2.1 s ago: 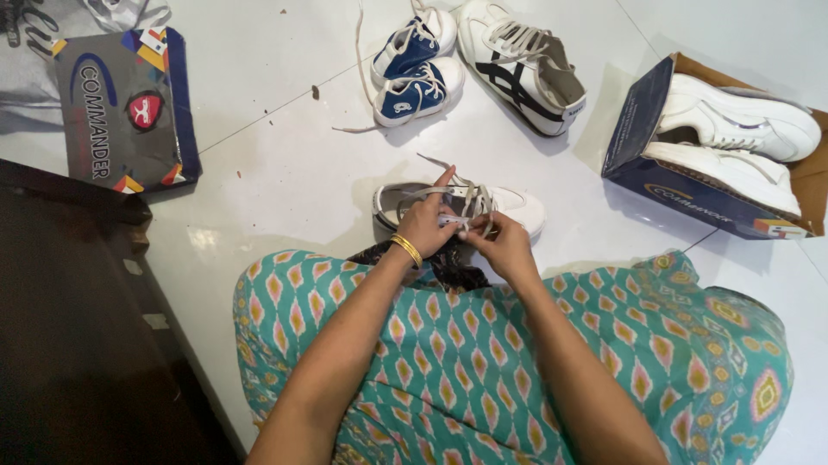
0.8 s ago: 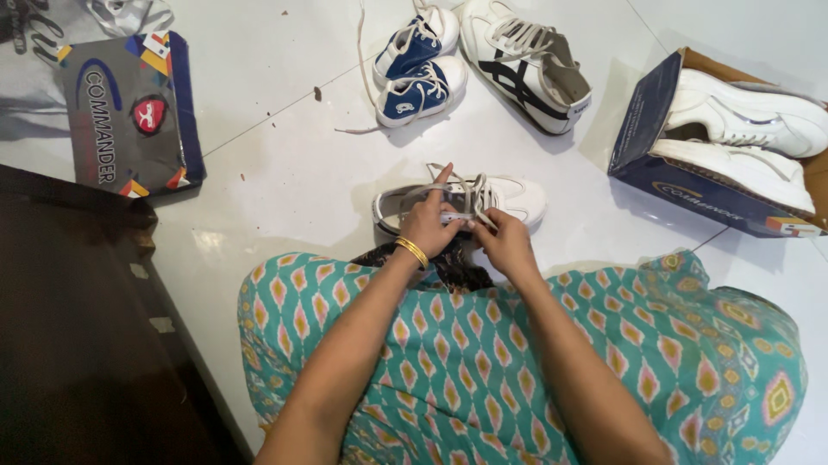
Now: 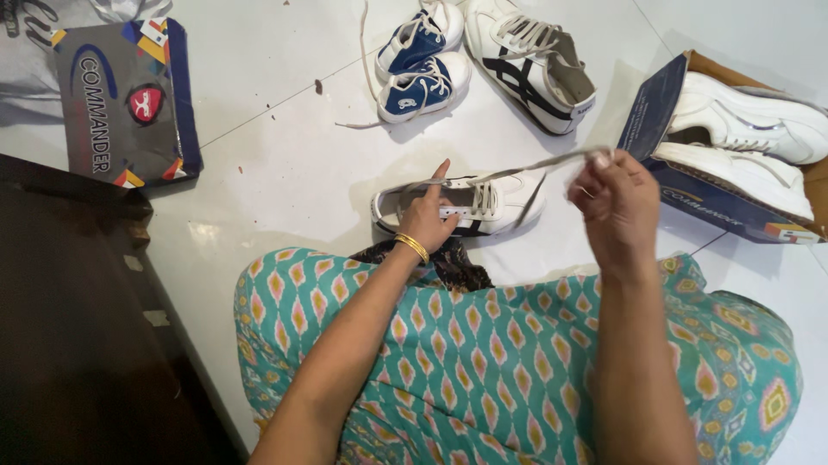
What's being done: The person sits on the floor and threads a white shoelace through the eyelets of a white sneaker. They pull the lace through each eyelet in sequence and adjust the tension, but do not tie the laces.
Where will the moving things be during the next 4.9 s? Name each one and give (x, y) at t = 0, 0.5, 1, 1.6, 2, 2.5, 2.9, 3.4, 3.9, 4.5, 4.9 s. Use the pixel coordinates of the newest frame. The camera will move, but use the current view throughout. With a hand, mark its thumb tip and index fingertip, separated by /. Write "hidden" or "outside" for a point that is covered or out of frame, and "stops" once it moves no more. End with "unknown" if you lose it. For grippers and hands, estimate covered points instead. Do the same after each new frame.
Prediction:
white shoelace: (517, 181) (495, 185) (496, 185) (499, 193) (507, 194) (493, 201) (486, 184) (485, 184) (488, 186) stops
left hand: (456, 218)/(443, 157) (461, 222)/(450, 157) (467, 224)/(447, 153) (470, 228)/(461, 165) (480, 207)/(477, 184) (471, 197)/(469, 182) (471, 225)/(451, 163) (470, 216)/(453, 161) (466, 215)/(451, 162) (463, 208)/(460, 175) (459, 193)/(459, 176)
right hand: (599, 163)/(596, 163) (478, 215)/(487, 207) (486, 215)/(491, 218) (491, 219)/(492, 221) (478, 227)/(486, 214) (485, 226)/(497, 223) (486, 226)/(495, 212) (487, 214)/(491, 210) (503, 207)/(498, 215) (504, 210)/(494, 212) (481, 231)/(487, 222)

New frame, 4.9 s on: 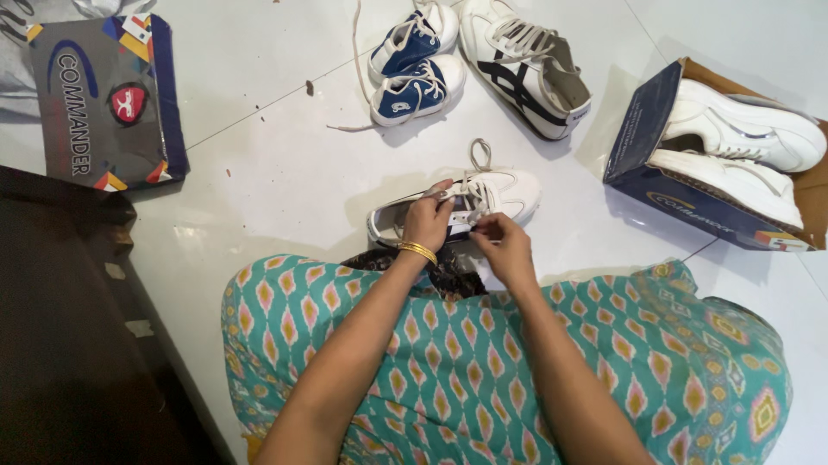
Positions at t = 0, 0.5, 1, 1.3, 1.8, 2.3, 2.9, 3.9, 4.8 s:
white sneaker with black stripes: (457, 207) (455, 210) (449, 206) (443, 201) (446, 204) (434, 196) (435, 196) (422, 193) (443, 220)
white shoelace: (477, 195) (473, 201) (467, 204) (464, 199) (466, 205) (454, 195) (452, 197) (488, 222) (483, 201)
left hand: (452, 197)/(452, 180) (445, 194)/(449, 186) (435, 184)/(437, 182) (435, 184)/(436, 179) (434, 184)/(436, 180) (426, 181)/(426, 177) (429, 182)/(430, 176) (413, 177)/(415, 171) (445, 201)/(448, 196)
right hand: (473, 235)/(479, 226) (469, 235)/(479, 237) (473, 251)/(482, 252) (490, 224)/(479, 232) (466, 232)/(466, 252) (505, 241)/(507, 257) (452, 222)/(461, 227) (598, 204)/(586, 220) (473, 230)/(478, 230)

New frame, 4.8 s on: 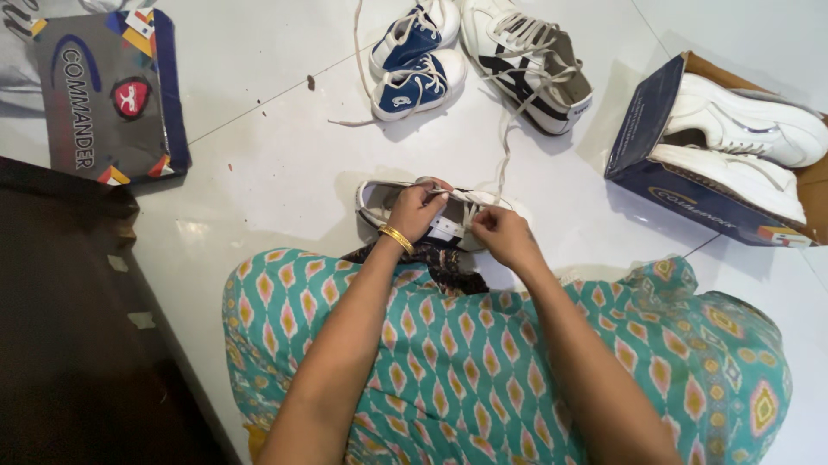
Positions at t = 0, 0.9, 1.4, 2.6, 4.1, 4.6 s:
white shoelace: (484, 198) (480, 182) (475, 183) (477, 187) (484, 193) (482, 196)
left hand: (446, 197)/(448, 192) (454, 207)/(447, 174) (449, 242)/(439, 212) (461, 233)/(453, 219) stops

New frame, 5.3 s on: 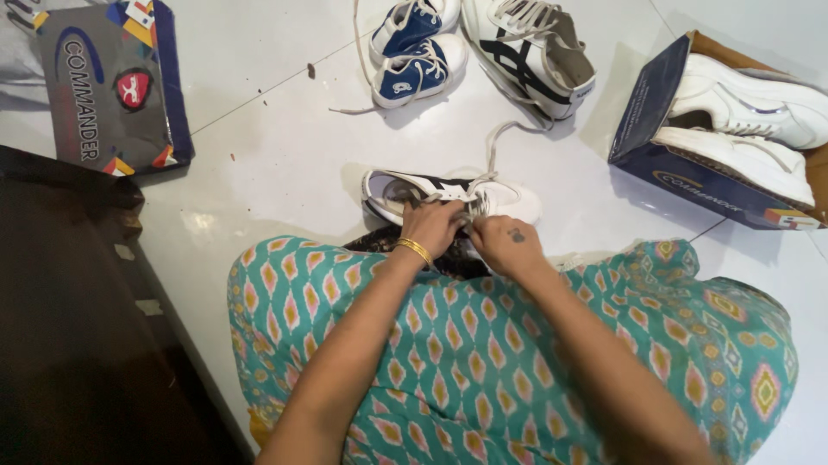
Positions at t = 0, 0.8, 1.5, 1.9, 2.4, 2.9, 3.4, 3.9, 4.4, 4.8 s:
white sneaker with black stripes: (452, 203) (460, 202) (473, 197) (469, 180) (460, 170) (454, 171) (452, 190) (448, 187) (448, 197) (446, 194)
white shoelace: (483, 189) (492, 184) (501, 170) (506, 154) (498, 145) (483, 149) (492, 193) (481, 163) (488, 190) (527, 186)
left hand: (460, 221)/(460, 214) (462, 192)/(466, 189) (497, 184)/(490, 187) (488, 158)/(485, 177) (456, 159)/(456, 160) (452, 165)/(454, 168) (446, 188)/(454, 181) (450, 174)/(447, 172) (449, 183)/(445, 181) (446, 183)/(442, 183)
right hand: (472, 232)/(480, 234) (492, 235)/(494, 215) (494, 205)/(498, 199) (512, 209)/(517, 196) (489, 205)/(493, 179) (484, 184)/(494, 185) (524, 251)/(527, 249) (477, 211)/(496, 202) (512, 251)/(535, 255) (643, 186)/(656, 198)

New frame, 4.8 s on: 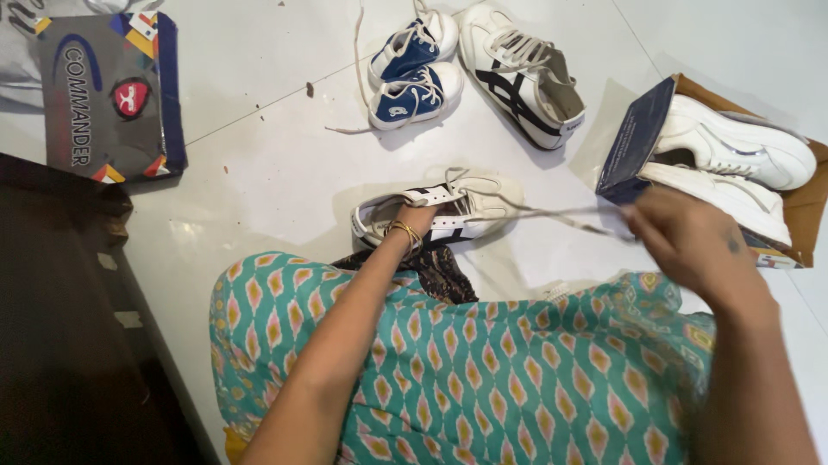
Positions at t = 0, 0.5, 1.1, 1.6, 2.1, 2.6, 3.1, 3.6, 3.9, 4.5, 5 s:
white sneaker with black stripes: (439, 212) (440, 211) (442, 209) (437, 219) (438, 231) (450, 227) stops
white shoelace: (517, 209) (495, 197) (526, 270) (555, 206) (509, 165) (520, 166) stops
left hand: (439, 201)/(435, 201) (441, 201)/(437, 201) (437, 202)/(435, 204) (444, 211)/(453, 211) (452, 219)/(459, 223) (458, 217)/(468, 219) (451, 214)/(450, 213) (458, 207)/(451, 213) (459, 210)/(447, 212) (464, 222)/(453, 217) (455, 205)/(448, 221)
right hand: (629, 215)/(642, 227) (465, 224)/(471, 224) (604, 259)/(623, 279) (496, 214)/(500, 188) (525, 163)/(532, 131) (488, 220)/(495, 220) (481, 228)/(483, 232) (480, 224)/(476, 224) (487, 225)/(478, 221) (475, 223)/(478, 221) (467, 228)/(470, 226)

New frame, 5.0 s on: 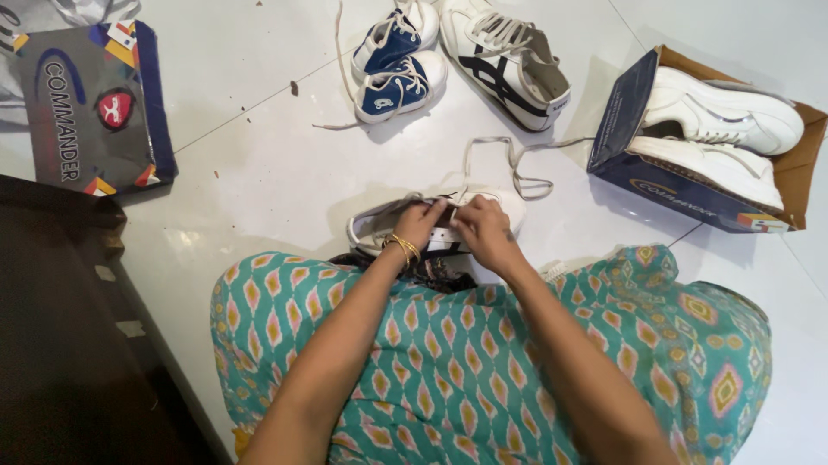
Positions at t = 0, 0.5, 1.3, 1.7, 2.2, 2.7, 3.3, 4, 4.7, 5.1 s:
white sneaker with black stripes: (435, 222) (429, 225) (429, 218) (430, 222) (426, 215) (422, 212) (430, 222) (422, 208) stops
white shoelace: (506, 158) (500, 169) (480, 191) (454, 223) (450, 238) (461, 185) (462, 222) (483, 241) (497, 252) (480, 233)
left hand: (444, 201)/(438, 218) (441, 198)/(432, 215) (435, 192)/(438, 212) (440, 194)/(433, 214) (433, 186)/(432, 203) (431, 185)/(427, 202) (442, 191)/(432, 207) (427, 178)/(427, 194) (435, 187)/(432, 203) (429, 185)/(427, 198)
right hand: (455, 222)/(458, 220) (448, 217)/(449, 233) (438, 263)/(438, 257) (438, 294)/(430, 279) (444, 308)/(427, 297) (441, 214)/(461, 213) (461, 289)/(470, 292) (508, 260)/(517, 256) (459, 220)/(465, 224) (483, 286)/(486, 284)

